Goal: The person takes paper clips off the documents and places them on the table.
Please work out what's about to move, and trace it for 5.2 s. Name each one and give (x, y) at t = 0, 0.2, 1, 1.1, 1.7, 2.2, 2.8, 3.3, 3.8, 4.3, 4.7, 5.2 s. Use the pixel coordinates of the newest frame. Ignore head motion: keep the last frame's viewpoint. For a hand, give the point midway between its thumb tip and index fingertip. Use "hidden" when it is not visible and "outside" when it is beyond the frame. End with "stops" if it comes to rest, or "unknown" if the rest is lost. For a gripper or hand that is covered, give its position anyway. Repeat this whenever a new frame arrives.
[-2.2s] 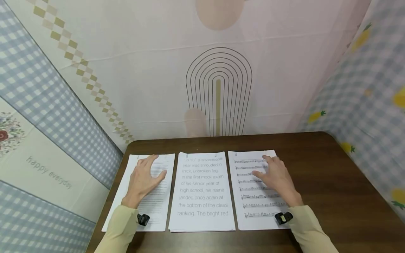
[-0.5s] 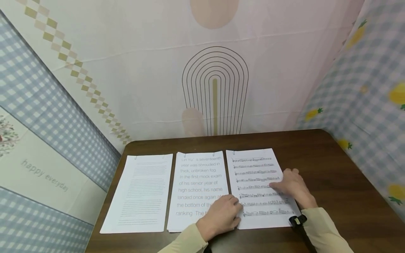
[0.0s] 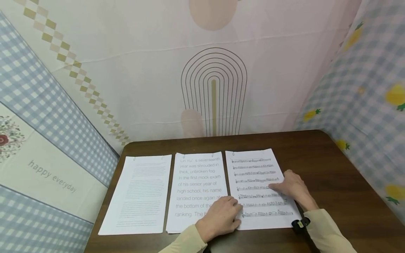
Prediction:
sheet music stack: (259, 187) (259, 187) (264, 184) (264, 182) (256, 182) (240, 194) (231, 200) (230, 209) (230, 212) (232, 214) (233, 216) (235, 217)
yellow paper clip: hidden hidden hidden hidden (265, 139) (249, 144) (242, 153) (245, 163) (248, 167) (250, 169) (251, 170) (254, 169)
blue paper clip: (233, 153) (233, 153) (237, 151) (238, 148) (230, 140) (211, 150) (203, 156) (206, 162) (208, 166) (209, 168) (211, 169) (213, 171)
left hand: (240, 216) (240, 216) (237, 197) (231, 189) (216, 174) (214, 180) (208, 188) (208, 196) (209, 200) (211, 203) (211, 205) (213, 206)
right hand: (278, 183) (278, 183) (285, 179) (285, 178) (279, 179) (264, 189) (256, 197) (254, 164) (246, 167) (247, 169) (249, 170) (254, 168)

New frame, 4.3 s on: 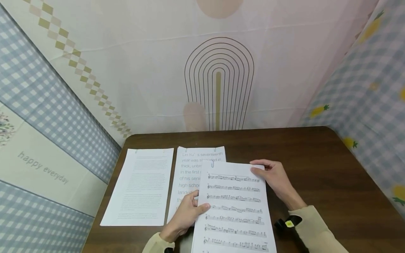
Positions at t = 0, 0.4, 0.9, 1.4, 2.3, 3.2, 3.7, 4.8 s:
yellow paper clip: (254, 167) (255, 168) (258, 166) (274, 166) hidden hidden hidden (291, 173)
right hand: (251, 166) (252, 167) (258, 165) (275, 162) (290, 170) (290, 171) (292, 170) (238, 161)

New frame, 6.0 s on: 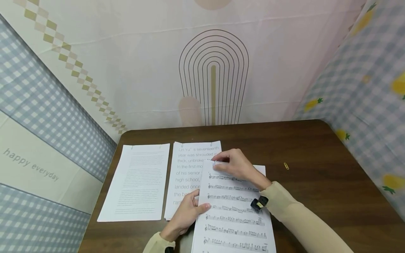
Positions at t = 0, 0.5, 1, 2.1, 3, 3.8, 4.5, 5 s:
blue paper clip: (214, 163) (214, 163) (214, 163) (235, 153) (272, 158) (293, 162) (290, 163) (290, 165)
right hand: (214, 164) (214, 166) (214, 165) (235, 154) (272, 157) (293, 160) stops

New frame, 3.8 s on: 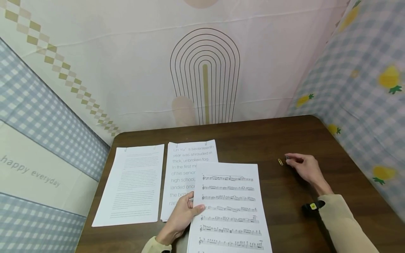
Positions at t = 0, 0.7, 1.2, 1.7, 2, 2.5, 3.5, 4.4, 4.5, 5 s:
sheet music stack: (228, 211) (228, 211) (229, 209) (227, 202) (229, 196) (235, 193) (253, 176) stops
left hand: (207, 199) (207, 199) (208, 198) (206, 193) (206, 187) (211, 181) (170, 179) (171, 181) (171, 181) (172, 185)
right hand: (286, 156) (285, 157) (284, 159) (279, 161) (263, 176) (260, 185) (274, 171) (274, 168) (274, 168) (276, 171)

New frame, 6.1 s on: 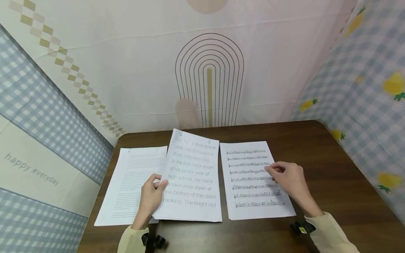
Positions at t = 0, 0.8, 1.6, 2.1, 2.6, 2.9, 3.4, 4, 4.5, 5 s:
large-print text document: (191, 177) (205, 193) (205, 191) (206, 196) (207, 198) (206, 196) (206, 192) (204, 191) (203, 190) (203, 188)
green paper clip: (209, 141) (230, 142) (233, 146) (232, 149) (233, 151) (233, 151) (233, 151) (233, 151) (236, 149) (244, 146)
left hand: (168, 180) (180, 189) (188, 195) (192, 194) (192, 196) stops
right hand: (269, 168) (236, 140) (231, 146) (230, 149) (231, 151) (231, 151) (231, 152) (232, 151) (234, 148) (244, 144)

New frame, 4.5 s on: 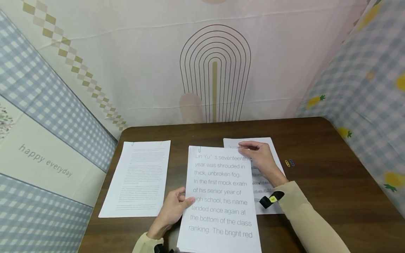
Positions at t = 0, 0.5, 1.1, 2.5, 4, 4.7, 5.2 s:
green paper clip: (240, 147) (249, 143) (274, 149) (297, 161) stops
right hand: (240, 146) (250, 143) (274, 148) (298, 159) (298, 154) (265, 143) (231, 148)

